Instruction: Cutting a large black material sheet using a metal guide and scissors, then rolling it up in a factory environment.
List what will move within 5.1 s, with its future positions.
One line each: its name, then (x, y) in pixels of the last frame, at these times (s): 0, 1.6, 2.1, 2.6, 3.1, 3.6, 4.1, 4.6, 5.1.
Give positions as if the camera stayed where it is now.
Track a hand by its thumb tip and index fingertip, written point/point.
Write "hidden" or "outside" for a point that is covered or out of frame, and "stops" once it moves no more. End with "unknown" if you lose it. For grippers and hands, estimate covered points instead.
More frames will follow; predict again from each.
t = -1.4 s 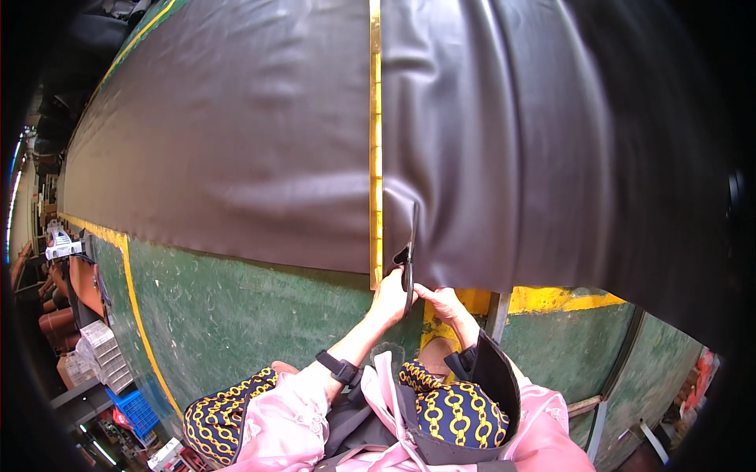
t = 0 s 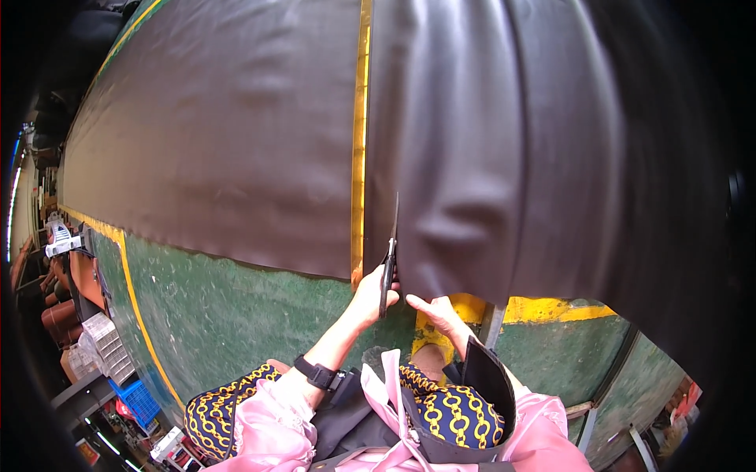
black-handled scissors: (391, 254) (399, 257) (396, 203) (394, 143) (391, 124) (397, 53) (394, 2) outside outside
large black leather sheet: (502, 153) (499, 144) (502, 142) (515, 120) (506, 101) (508, 78) (502, 62) (501, 58) (494, 74)
left hand: (398, 297)/(399, 268) (400, 300)/(404, 269) (398, 241)/(398, 223) (397, 185)/(400, 175) (401, 160)/(398, 151) (399, 82)/(397, 79) (397, 23)/(396, 24) outside outside
right hand: (410, 299)/(412, 278) (409, 239)/(403, 246) (405, 247)/(410, 235) (406, 250)/(405, 244) (406, 254)/(396, 264) (408, 263)/(401, 275) (429, 264)/(418, 275) (464, 262)/(454, 273) (479, 266)/(468, 278)

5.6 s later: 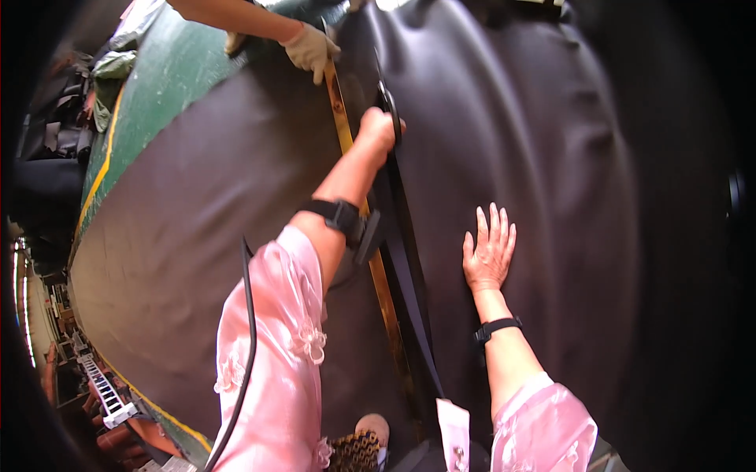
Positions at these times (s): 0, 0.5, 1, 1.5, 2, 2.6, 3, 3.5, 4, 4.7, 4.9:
black-handled scissors: (386, 99) (374, 67) (369, 51) (367, 47) (369, 48) (364, 40) (361, 41) (364, 40) (359, 37) (357, 31) (356, 28)
left hand: (407, 132)/(397, 132) (395, 97)/(389, 98) (385, 83)/(378, 83) (383, 78)/(373, 76) (386, 68)/(380, 67) (380, 65)/(371, 60) (374, 68)/(365, 64) (382, 58)/(375, 56) (370, 51)/(368, 52) (372, 44)/(366, 44) (372, 43)/(368, 42)
right hand: (472, 237)/(485, 212) (471, 254)/(484, 226) unknown

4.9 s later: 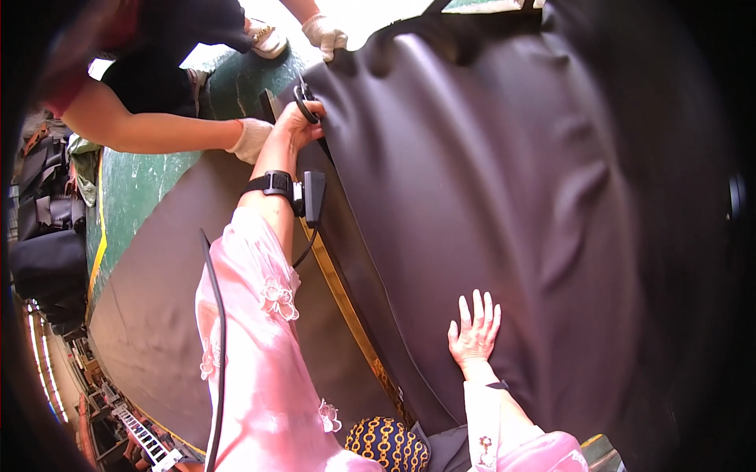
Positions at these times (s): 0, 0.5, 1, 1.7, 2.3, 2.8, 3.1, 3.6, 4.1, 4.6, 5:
black-handled scissors: (304, 94) (303, 95) (345, 219) (334, 388) (334, 412) outside outside outside outside outside outside
left hand: (325, 108)/(321, 107) (328, 104)/(323, 104) (361, 248)/(359, 234) (337, 403)/(324, 397) (334, 426)/(323, 419) outside outside outside outside outside outside

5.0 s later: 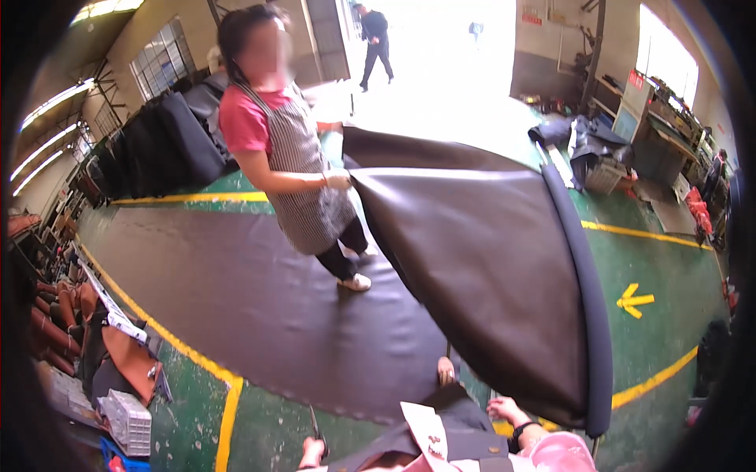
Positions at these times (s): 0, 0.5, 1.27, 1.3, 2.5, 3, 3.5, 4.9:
black-handled scissors: (317, 432) (321, 444) (328, 434) (326, 437) (329, 444) (335, 445) (337, 455) (327, 448)
left hand: (322, 445)/(320, 444) (327, 452)/(326, 452) (332, 444)/(329, 445) (330, 447)/(328, 447) (333, 455)/(331, 455) (339, 456)/(338, 457) (341, 466)/(341, 466) (332, 461)/(332, 459)
right hand: (491, 404)/(487, 402) (491, 424)/(489, 422) (499, 414)/(495, 411) (498, 414)/(495, 412) (488, 397)/(485, 395) (478, 390)/(475, 388) (474, 385)/(471, 383) (478, 401)/(475, 399)

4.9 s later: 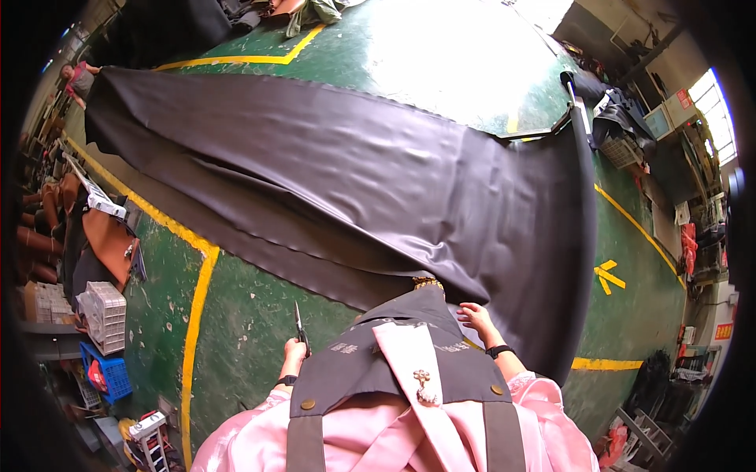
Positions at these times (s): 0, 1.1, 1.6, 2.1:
right hand: (463, 308)/(460, 305) (470, 301)/(466, 298) (470, 291)/(467, 288) (465, 290)/(462, 288)

